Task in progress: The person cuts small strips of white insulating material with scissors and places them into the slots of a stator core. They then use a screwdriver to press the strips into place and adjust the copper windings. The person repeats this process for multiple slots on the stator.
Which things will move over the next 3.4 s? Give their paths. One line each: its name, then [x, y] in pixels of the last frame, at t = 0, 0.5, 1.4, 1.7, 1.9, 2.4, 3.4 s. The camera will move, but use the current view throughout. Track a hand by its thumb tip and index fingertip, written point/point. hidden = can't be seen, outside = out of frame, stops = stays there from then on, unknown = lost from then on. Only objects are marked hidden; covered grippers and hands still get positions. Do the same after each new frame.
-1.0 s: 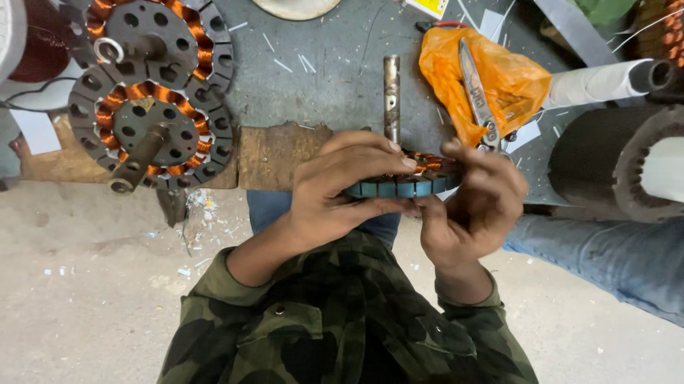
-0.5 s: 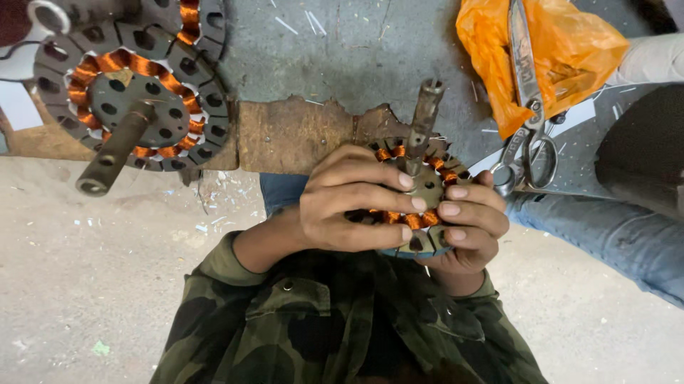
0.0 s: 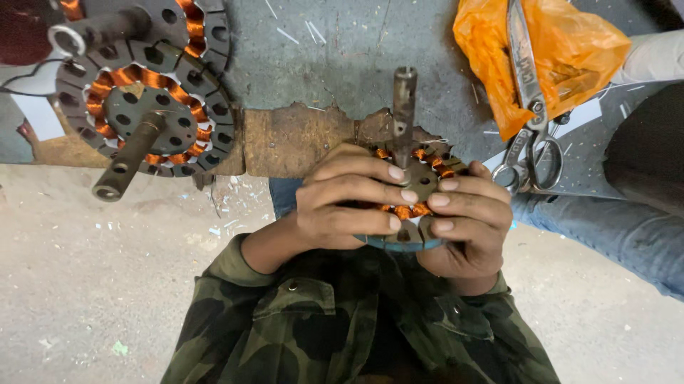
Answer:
blue-rimmed stator with copper windings and shaft: [408, 194] [414, 173] [421, 150] [411, 125] [404, 97] [391, 106] [391, 106]
large metal scissors: [537, 113] [537, 113] [537, 113] [537, 113] [537, 113] [539, 145] [451, 241]
long white insulating strip: [577, 116] [577, 116] [577, 116] [577, 116] [577, 116] [577, 116] [527, 161]
left hand: [407, 226]/[395, 217] [414, 216]/[418, 168] [416, 200]/[423, 157] [414, 171]/[417, 127] [410, 134]/[410, 91] [447, 222]/[474, 212] [469, 195]/[471, 167]
right hand: [408, 224]/[445, 224] [413, 197]/[431, 197] [444, 162]/[447, 180] [447, 146]/[443, 149] [496, 166]/[501, 153] [514, 198]/[538, 163] [425, 278]/[441, 208]

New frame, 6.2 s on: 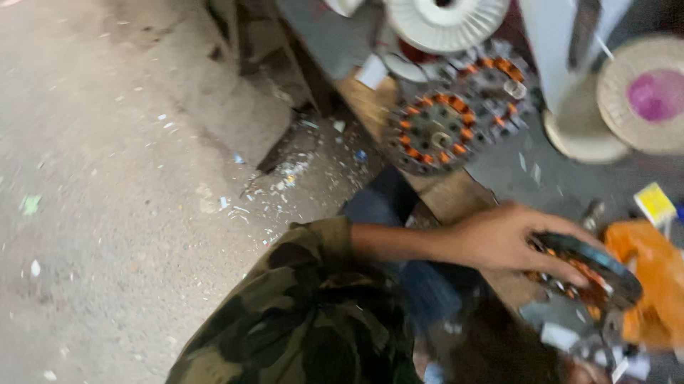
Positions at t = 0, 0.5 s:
blue-rimmed stator with copper windings and shaft: [584, 271] [568, 351]
left hand: [574, 284]/[599, 255] [543, 366]/[594, 349]
right hand: [586, 346]/[612, 359] [538, 374]/outside

